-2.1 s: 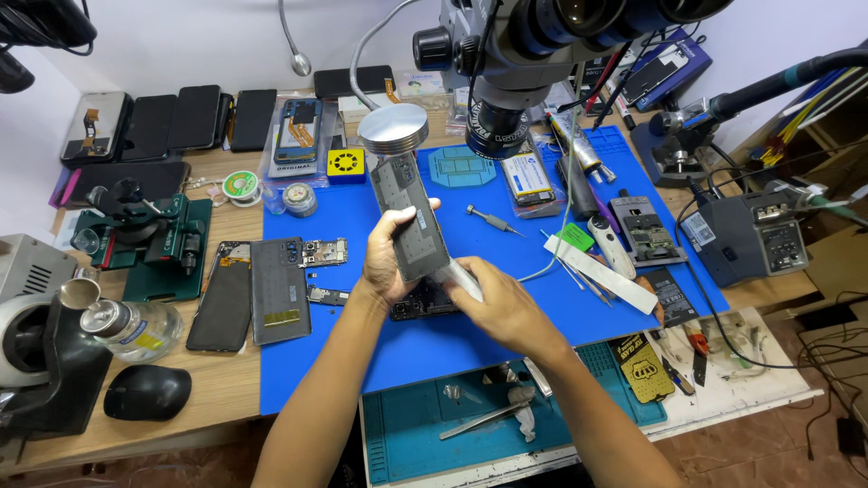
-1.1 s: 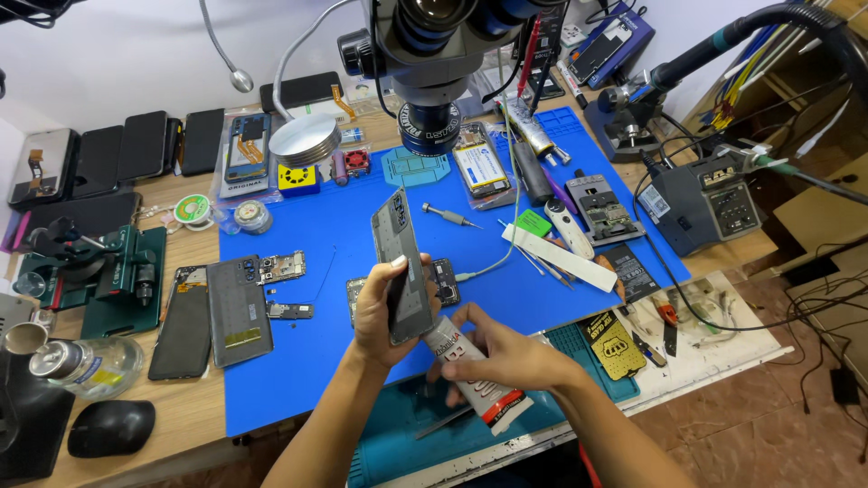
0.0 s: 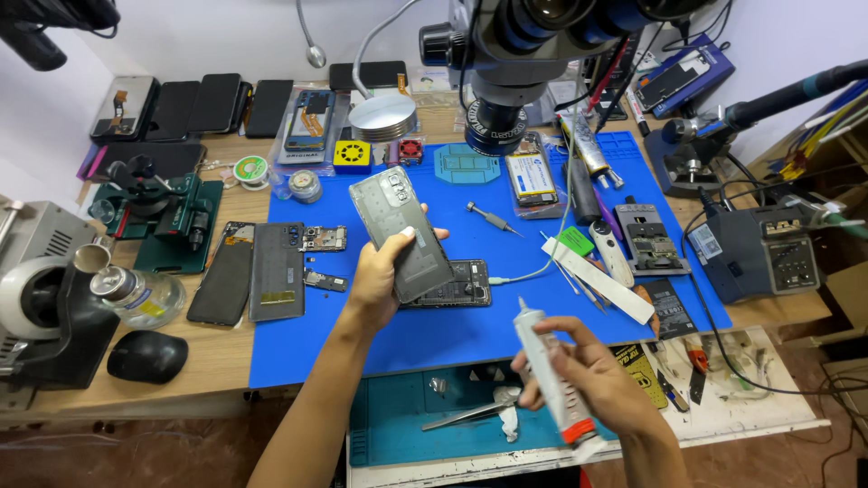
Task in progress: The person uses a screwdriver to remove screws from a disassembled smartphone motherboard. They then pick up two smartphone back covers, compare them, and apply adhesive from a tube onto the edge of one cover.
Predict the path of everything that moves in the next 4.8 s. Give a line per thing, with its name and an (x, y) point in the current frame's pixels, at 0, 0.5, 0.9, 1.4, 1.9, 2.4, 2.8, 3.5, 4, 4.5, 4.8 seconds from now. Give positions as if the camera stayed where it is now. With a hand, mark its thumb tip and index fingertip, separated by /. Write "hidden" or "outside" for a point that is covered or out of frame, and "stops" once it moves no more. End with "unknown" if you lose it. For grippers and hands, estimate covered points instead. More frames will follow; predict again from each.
gray smartphone back cover: (401, 233) (410, 207) (423, 243) (437, 257) (434, 257) (430, 256) (429, 255) (422, 253) (426, 259) (431, 263) (433, 264)
white adhesive tube: (559, 381) (587, 293) (491, 271) (465, 277) (460, 277) (461, 278) (461, 276) (464, 268) (465, 263) (480, 260) (488, 257)
left hand: (411, 231)/(425, 206) (372, 181)/(440, 183) (400, 195)/(462, 223) (430, 215)/(464, 246) (431, 219)/(462, 253) (432, 218)/(460, 256) (432, 218)/(460, 253) (435, 211)/(455, 254) (435, 209)/(460, 254) (432, 215)/(469, 259) (435, 218)/(474, 259)
right hand: (551, 352)/(533, 333) (556, 301)/(531, 268) (454, 274)/(456, 249) (436, 277)/(436, 264) (434, 272)/(440, 277) (436, 270)/(452, 282) (434, 265)/(447, 282) (432, 258)/(451, 272) (430, 253)/(448, 270) (456, 248)/(473, 268) (464, 242)/(482, 262)

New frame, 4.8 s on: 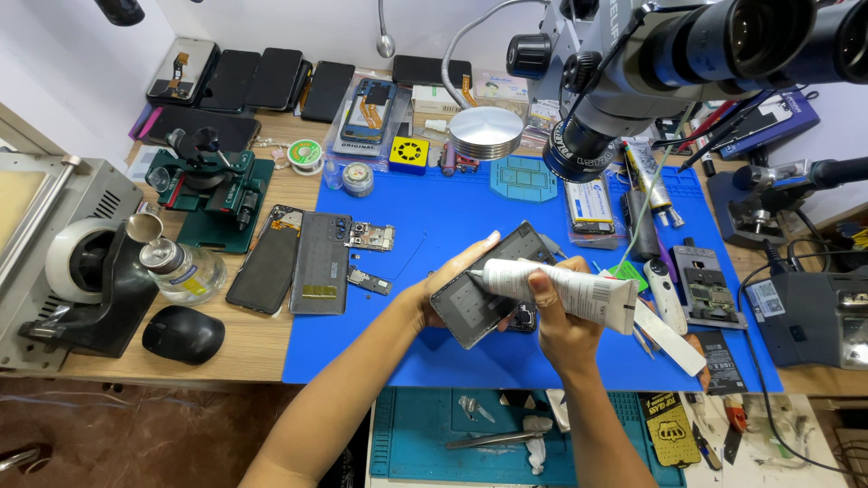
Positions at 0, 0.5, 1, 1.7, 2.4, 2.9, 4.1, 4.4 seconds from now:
white adhesive tube: (556, 289) (563, 284) (571, 280) (585, 274) (596, 267) (602, 262) (618, 255) (621, 256)
left hand: (502, 237)/(534, 285) (500, 225)/(544, 288) (497, 224)/(544, 290) (495, 228)/(542, 295) (495, 228)/(537, 295) (497, 222)/(541, 294) stops
right hand: (533, 269)/(547, 292) (537, 265)/(548, 287) (549, 263)/(559, 278) (566, 256)/(569, 271) (578, 248)/(584, 269) (589, 243)/(590, 267) (604, 236)/(599, 256) (608, 237)/(601, 256)

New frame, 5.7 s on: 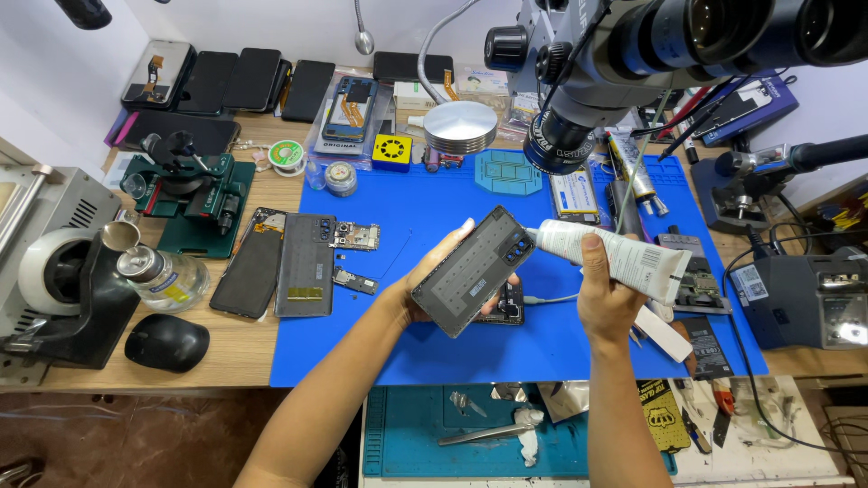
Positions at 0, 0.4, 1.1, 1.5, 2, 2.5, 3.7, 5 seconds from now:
white adhesive tube: (609, 255) (613, 259) (615, 263) (612, 265) (605, 268) (602, 270) (589, 280) (572, 291)
left hand: (470, 212)/(522, 276) (466, 213)/(519, 272) (464, 206)/(520, 265) (463, 205)/(514, 263) (465, 206)/(516, 263) (464, 216)/(511, 270) (459, 216)/(510, 268) (455, 210)/(498, 247)
right hand: (596, 234)/(593, 255) (599, 240)/(599, 259) (597, 244)/(599, 264) (596, 245)/(596, 266) (587, 247)/(591, 266) (585, 250)/(589, 268) (567, 259)/(580, 285) (554, 270)/(573, 296)

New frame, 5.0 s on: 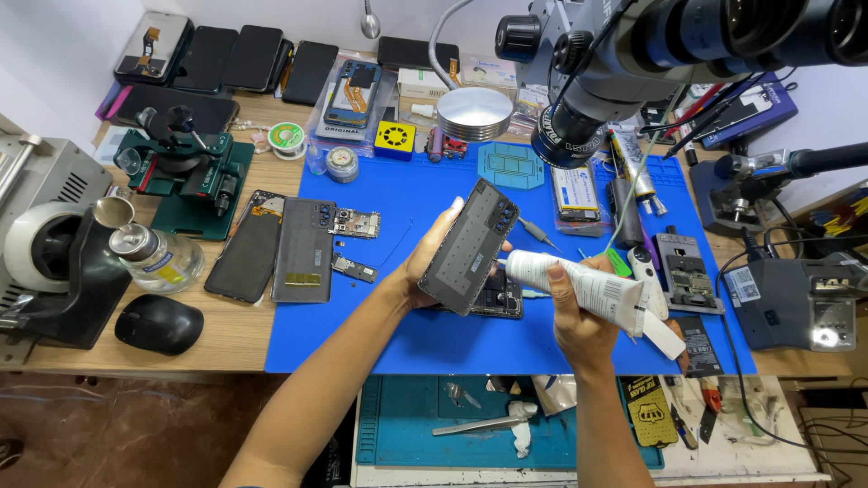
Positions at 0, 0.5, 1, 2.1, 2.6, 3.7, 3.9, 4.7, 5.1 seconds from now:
gray smartphone back cover: (468, 247) (466, 243) (462, 241) (455, 233) (452, 230) stops
white adhesive tube: (574, 285) (568, 289) (563, 290) (553, 301) (549, 307) (526, 300) stops
left hand: (459, 199)/(500, 239) (452, 193)/(503, 236) (446, 187)/(504, 228) (435, 183)/(494, 218) (429, 182)/(488, 214) (420, 198)/(474, 202) (421, 197)/(478, 208) (419, 196)/(471, 206) (420, 197)/(471, 206)
right hand: (556, 264)/(574, 290) (547, 267)/(568, 290) (541, 266)/(563, 291) (529, 279)/(550, 306) (526, 286)/(542, 311) (507, 290)/(511, 301) (503, 290)/(509, 291) (503, 297)/(516, 287) (506, 296)/(519, 287)

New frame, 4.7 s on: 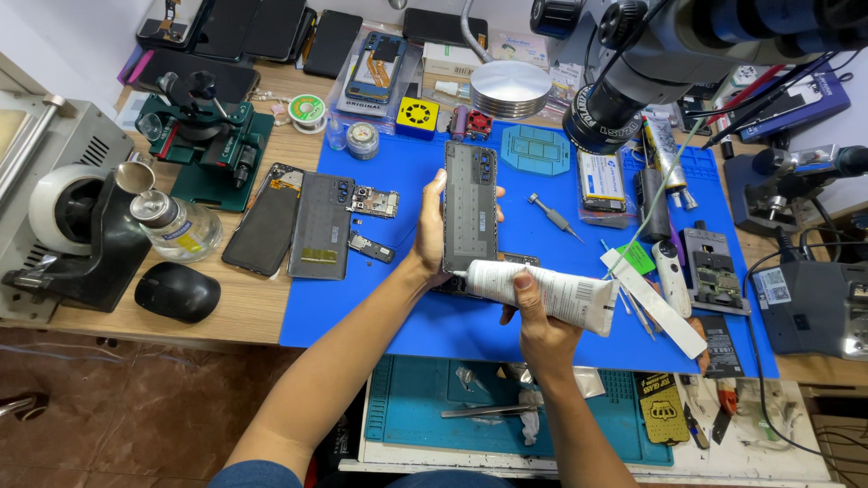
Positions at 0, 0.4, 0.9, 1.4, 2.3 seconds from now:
white adhesive tube: (540, 291) (544, 293) (552, 293) (557, 294) (571, 293)
right hand: (522, 284)/(536, 275) (526, 284)/(539, 276) (532, 283)/(567, 264) (539, 282)/(578, 261) (553, 283)/(597, 258)

